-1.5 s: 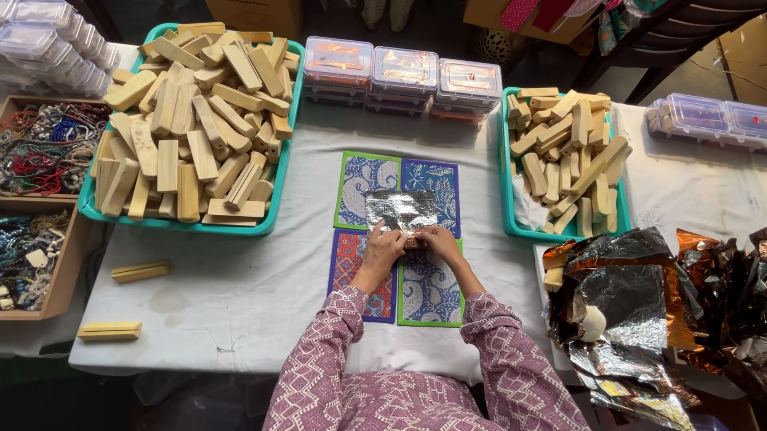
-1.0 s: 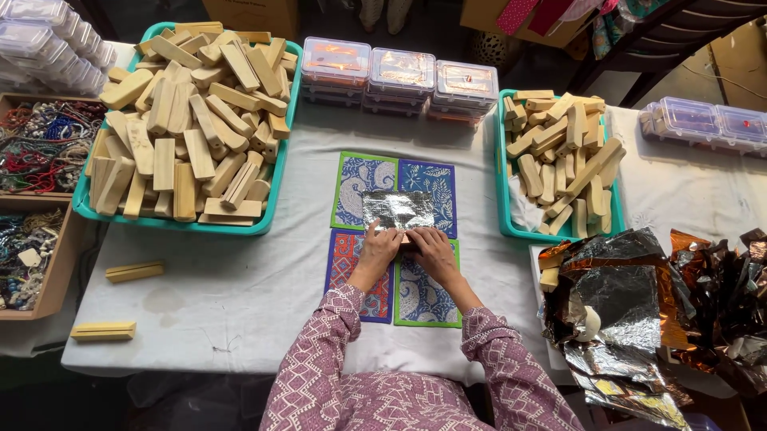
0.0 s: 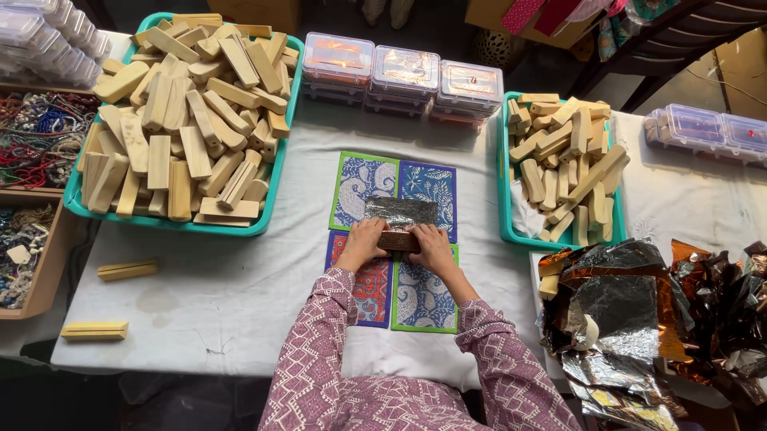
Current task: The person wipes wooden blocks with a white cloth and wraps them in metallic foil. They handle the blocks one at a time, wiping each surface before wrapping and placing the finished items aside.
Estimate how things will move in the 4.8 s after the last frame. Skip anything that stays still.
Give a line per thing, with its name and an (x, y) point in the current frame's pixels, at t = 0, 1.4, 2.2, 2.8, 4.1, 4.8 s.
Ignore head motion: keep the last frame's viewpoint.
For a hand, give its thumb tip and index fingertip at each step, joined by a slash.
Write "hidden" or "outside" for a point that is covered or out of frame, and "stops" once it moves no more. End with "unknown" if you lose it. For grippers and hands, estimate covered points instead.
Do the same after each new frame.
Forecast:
left hand: (388, 254)/(388, 229) (392, 238)/(389, 220) (354, 229)/(350, 219) (395, 244)/(404, 238) (388, 240)/(398, 231) (394, 241)/(399, 227)
right hand: (410, 256)/(408, 230) (414, 237)/(442, 200) (420, 237)/(417, 227) (419, 244)/(411, 237) (420, 241)/(415, 233) (422, 236)/(420, 229)

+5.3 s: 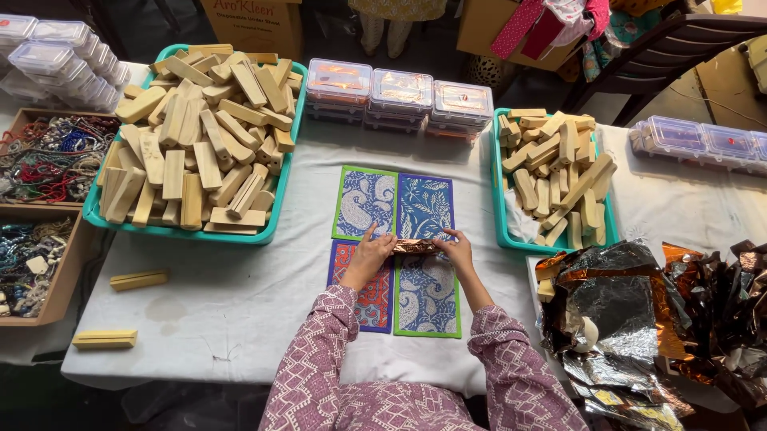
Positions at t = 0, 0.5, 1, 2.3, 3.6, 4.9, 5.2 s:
copper and silver foil wrap bundle: (410, 247) (406, 247) (391, 250) (332, 192) (297, 191) (306, 187) (306, 187)
left hand: (390, 249)/(396, 236) (390, 252)/(395, 238) (376, 235)/(359, 225) (325, 200)/(318, 201) (288, 196)/(286, 198) (409, 271)/(398, 243) (408, 270)/(399, 244)
right hand: (435, 239)/(442, 228) (422, 247)/(426, 243) (411, 255)/(406, 247) (407, 267)/(419, 249) (404, 268)/(415, 250) (531, 205)/(539, 201) (519, 210)/(529, 190)

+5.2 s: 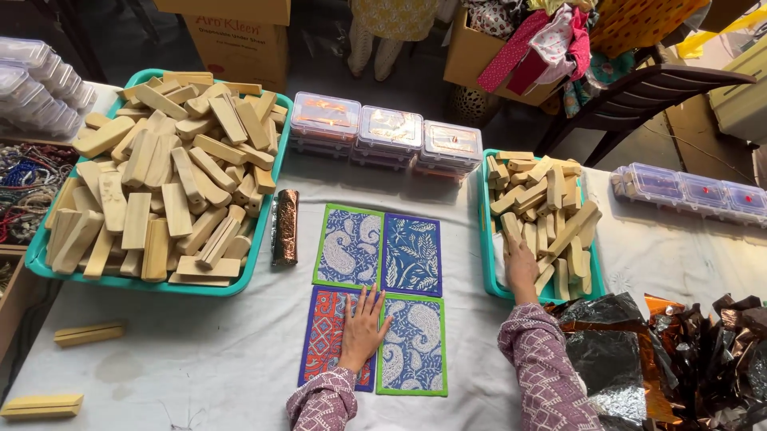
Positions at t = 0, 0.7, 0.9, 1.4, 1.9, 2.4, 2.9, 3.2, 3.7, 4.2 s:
pale wooden block: (512, 231) (455, 260) (391, 310) (391, 305) (381, 287) (382, 289) (380, 288) (371, 285) (369, 286) (402, 294)
pale wooden block: hidden (525, 287) (525, 287) (525, 287) (525, 287) (510, 277) (497, 260) (399, 297) (391, 315) (391, 315)
white cloth: (500, 259) (500, 259) (500, 259) (501, 255) (453, 309) (458, 321) (458, 321) (458, 321) (465, 301) (406, 275)
left hand: (393, 318)/(383, 290) (394, 316)/(376, 287) (390, 317)/(378, 289) (377, 308)/(373, 296) (375, 304)/(367, 290) (381, 309)/(372, 288) (380, 308)/(371, 288) (377, 307)/(363, 293) (375, 305)/(364, 289) (409, 321)/(403, 301)
right hand: (506, 252)/(516, 232) (457, 269)/(465, 266) (396, 328)/(396, 304) (483, 267)/(497, 253) (461, 308)/(464, 298) (504, 278)/(512, 267) (491, 261)/(506, 253) (407, 299)/(416, 279) (464, 294)/(461, 294) (427, 268)/(408, 260)

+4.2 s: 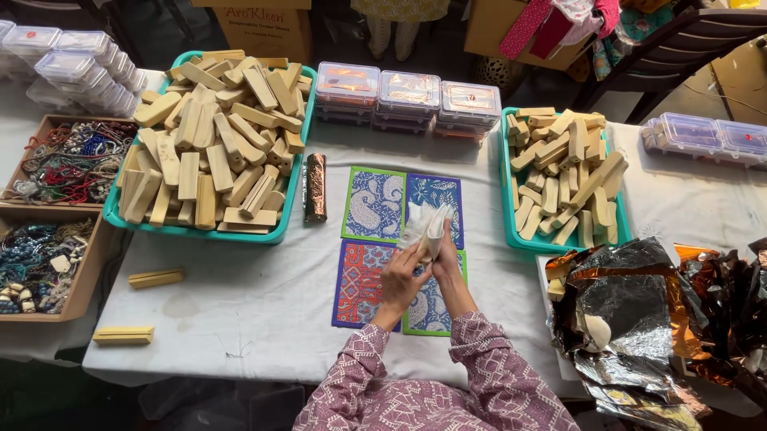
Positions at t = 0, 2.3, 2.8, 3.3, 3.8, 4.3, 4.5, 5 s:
pale wooden block: (423, 244) (413, 235) (412, 239) (414, 243) (407, 231) (426, 246) (411, 245) (409, 230)
white cloth: (427, 227) (415, 231) (414, 234) (414, 239) (427, 228) (436, 231) (415, 231) (431, 232)
right hand: (447, 224)/(429, 218) (427, 219)/(418, 221) (425, 222)/(415, 223) (424, 226)/(415, 226) (429, 222)/(420, 227) (444, 225)/(434, 224) (426, 226)/(421, 226) (435, 223)/(427, 225)

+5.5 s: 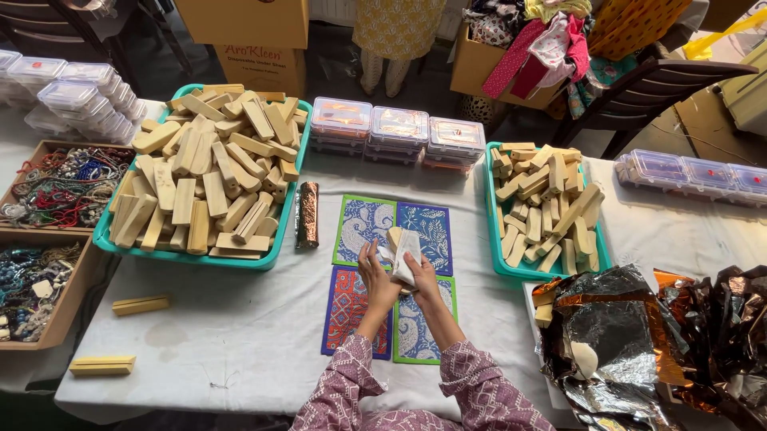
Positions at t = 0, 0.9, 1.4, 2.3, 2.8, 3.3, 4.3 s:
pale wooden block: (397, 244) (398, 251) (377, 269) (375, 263) stops
pale wooden block: (407, 282) (407, 282) (407, 282) (417, 258) (408, 248) (411, 273) (415, 274)
white cloth: (406, 256) (401, 264) (398, 280) (417, 264) (419, 259) (423, 252) (427, 257)
left hand: (407, 274)/(380, 241) (404, 275)/(360, 248) (371, 266)/(361, 262) (392, 287)/(388, 273) (416, 283)/(410, 267) (392, 256)/(389, 259) (403, 265)/(395, 260)
right hand: (410, 251)/(406, 248) (408, 259)/(403, 255) (405, 270)/(398, 270) (415, 274)/(419, 255) (422, 259)/(416, 254) (429, 255)/(420, 254) (435, 256)/(422, 256)

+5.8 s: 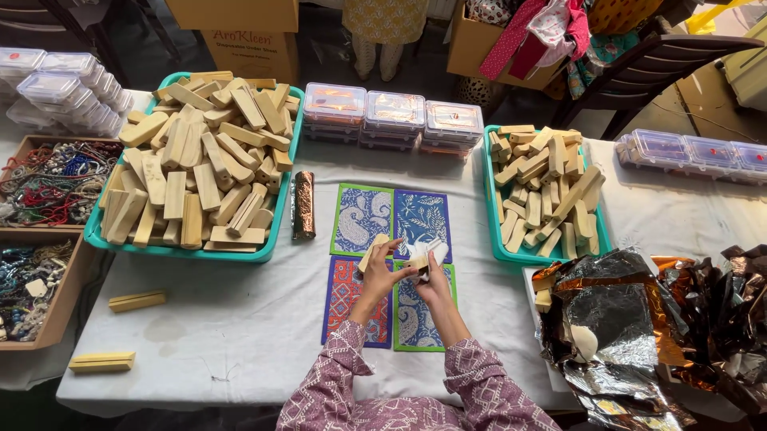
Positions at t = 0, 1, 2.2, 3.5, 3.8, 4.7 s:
pale wooden block: (373, 253) (375, 249) (387, 260) (390, 248) (404, 246) (398, 242)
pale wooden block: (421, 265) (415, 242) (415, 242) (399, 249) (410, 245) (398, 240)
white cloth: (425, 253) (411, 253) (424, 266) (518, 224) stops
left hand: (419, 272)/(400, 238) (375, 270)/(370, 251) (385, 255)/(372, 247) (400, 247)/(383, 237) (403, 255)/(395, 229) (383, 256)/(386, 230)
right hand: (436, 252)/(431, 248) (418, 271)/(411, 250) (433, 263)/(431, 255) (400, 260)/(405, 240) (435, 256)/(440, 245) (412, 254)/(406, 234)

